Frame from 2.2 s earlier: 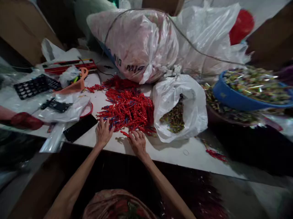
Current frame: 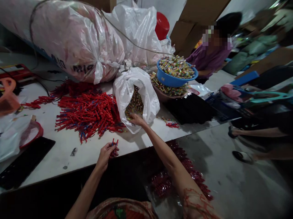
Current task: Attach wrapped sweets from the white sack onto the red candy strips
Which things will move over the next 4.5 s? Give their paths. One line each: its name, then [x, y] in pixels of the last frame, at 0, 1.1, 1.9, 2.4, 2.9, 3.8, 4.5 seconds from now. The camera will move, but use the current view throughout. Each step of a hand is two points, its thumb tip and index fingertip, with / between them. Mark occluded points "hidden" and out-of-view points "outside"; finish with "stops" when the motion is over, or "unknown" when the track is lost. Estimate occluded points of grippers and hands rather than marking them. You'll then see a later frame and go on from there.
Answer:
bunch of red and blue candy strips: [114, 146] [110, 143] [110, 152] [96, 149] [59, 142] stops
bunch of red and blue candy strips: hidden hidden hidden hidden hidden [84, 140] [105, 151]
handful of wrapped sweets: [132, 117] [121, 135] [120, 138] [116, 138] [117, 137] hidden [113, 142]
left hand: [117, 144]/[116, 146] [117, 141]/[116, 141] [118, 155]/[118, 159] [101, 152]/[99, 155] [81, 130]/[86, 128] [92, 140]/[89, 141] [109, 152]/[110, 155]
right hand: [128, 119]/[129, 118] [114, 139]/[116, 138] [113, 144]/[116, 144] [109, 141]/[109, 141] [114, 138]/[115, 136] [118, 140]/[118, 141] [112, 148]/[112, 144]

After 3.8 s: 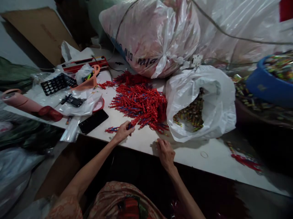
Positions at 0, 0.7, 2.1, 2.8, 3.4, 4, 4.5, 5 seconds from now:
bunch of red and blue candy strips: [131, 125] [146, 144] [113, 129] stops
bunch of red candy strips: hidden hidden [143, 134] [141, 141] [140, 142] [113, 122] stops
handful of wrapped sweets: hidden hidden hidden hidden hidden hidden [184, 123] [163, 131]
left hand: [135, 128]/[132, 128] [151, 147]/[148, 150] [150, 137]/[146, 140] [149, 145]/[147, 148] [148, 147]/[148, 147] [143, 125]/[144, 121] [142, 128]/[142, 126] [139, 129]/[143, 122]
right hand: [157, 140]/[155, 140] [154, 145]/[153, 141] [155, 133]/[154, 134] [154, 143]/[151, 140] [149, 145]/[149, 142] [177, 122]/[175, 119] [182, 117]/[178, 120] [160, 132]/[162, 127]

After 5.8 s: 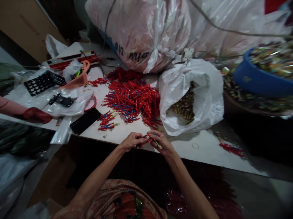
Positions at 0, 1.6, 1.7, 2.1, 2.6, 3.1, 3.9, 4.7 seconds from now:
bunch of red candy strips: hidden hidden hidden hidden hidden [139, 137] [139, 140] [114, 126]
handful of wrapped sweets: [156, 144] [150, 138] [150, 136] [150, 138] [152, 136] [153, 133] [146, 138] hidden
left hand: [149, 139]/[146, 143] [125, 113]/[127, 116] [124, 112]/[127, 115] [124, 108]/[125, 108] [127, 112]/[129, 111] [145, 138]/[142, 139] [141, 142]/[140, 145] [133, 119]/[138, 116]
right hand: [149, 135]/[150, 134] [148, 132]/[148, 131] [147, 134]/[147, 134] [151, 131]/[153, 131] [152, 128]/[153, 130] [152, 128]/[153, 129] [146, 133]/[147, 135] [145, 133]/[145, 133]

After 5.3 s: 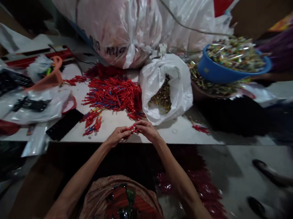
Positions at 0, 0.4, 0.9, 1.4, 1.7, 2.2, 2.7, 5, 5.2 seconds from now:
bunch of red candy strips: [132, 130] [132, 130] [122, 130] hidden hidden hidden hidden hidden hidden
bunch of red candy strips: hidden hidden hidden hidden hidden [131, 118] [113, 119] hidden hidden
bunch of red candy strips: hidden hidden hidden hidden hidden hidden hidden [131, 134] [103, 122]
handful of wrapped sweets: hidden hidden hidden hidden hidden [151, 114] [148, 128] [139, 133] [136, 128]
left hand: [133, 132]/[132, 134] [133, 132]/[133, 133] [125, 132]/[125, 131] [130, 119]/[133, 116] [132, 122]/[133, 119] [133, 123]/[130, 119] [115, 117]/[114, 114] [130, 135]/[132, 136] [108, 128]/[108, 124]
right hand: [135, 126]/[135, 125] [137, 127]/[137, 126] [127, 127]/[128, 126] [154, 103]/[156, 100] [157, 107]/[155, 106] [149, 110]/[147, 112] [146, 122]/[143, 125] [136, 133]/[135, 130] [134, 128]/[134, 127]

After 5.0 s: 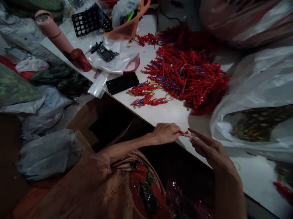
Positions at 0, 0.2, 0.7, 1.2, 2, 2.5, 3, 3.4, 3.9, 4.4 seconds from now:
bunch of red candy strips: [183, 133] [160, 102] [165, 103] [170, 103] [170, 103] hidden hidden hidden hidden hidden
bunch of red candy strips: hidden hidden hidden [186, 119] [181, 128] hidden hidden hidden hidden hidden
bunch of red and blue candy strips: hidden hidden hidden hidden hidden hidden [188, 97] [203, 127] [212, 139] [193, 126]
handful of wrapped sweets: [192, 139] [191, 131] [190, 129] [207, 126] hidden hidden hidden hidden hidden hidden
handful of wrapped sweets: hidden hidden hidden hidden hidden hidden hidden [227, 130] [214, 137] [197, 128]
left hand: [178, 133]/[177, 134] [157, 110]/[158, 106] [176, 95]/[181, 93] [197, 118]/[188, 117] [182, 131]/[175, 130] [194, 94]/[185, 91] [188, 98]/[187, 95] [201, 126]/[192, 122] [206, 142]/[193, 140] [188, 128]/[184, 128]
right hand: [191, 136]/[186, 131] [192, 130]/[186, 127] [189, 125]/[186, 126] [210, 123]/[206, 121] [186, 131]/[188, 132] [244, 115]/[241, 112] unknown

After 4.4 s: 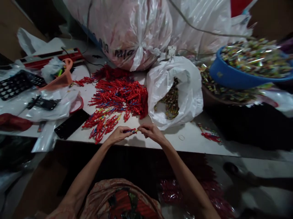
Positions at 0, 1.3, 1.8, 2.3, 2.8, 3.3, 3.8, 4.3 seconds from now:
bunch of red and blue candy strips: [131, 131] [117, 128] stops
bunch of red candy strips: hidden [139, 130] [140, 132] [113, 122] hidden hidden hidden hidden
bunch of red candy strips: hidden hidden hidden hidden hidden [133, 122] [141, 132] [137, 138]
handful of wrapped sweets: [139, 130] [147, 126] [146, 130] hidden hidden hidden hidden hidden
handful of wrapped sweets: hidden hidden hidden hidden hidden [167, 112] [152, 126] [145, 131]
left hand: [134, 132]/[135, 133] [144, 130]/[141, 132] [142, 134]/[140, 137] [118, 122]/[118, 119] [136, 110]/[138, 104] [139, 120]/[137, 120] [143, 135]/[142, 137] [139, 143]/[137, 145]
right hand: [138, 129]/[137, 130] [148, 127]/[146, 125] [146, 131]/[146, 130] [142, 122]/[142, 115] [155, 99]/[158, 97] [166, 112]/[164, 111] [151, 128]/[150, 128] [143, 136]/[143, 137]

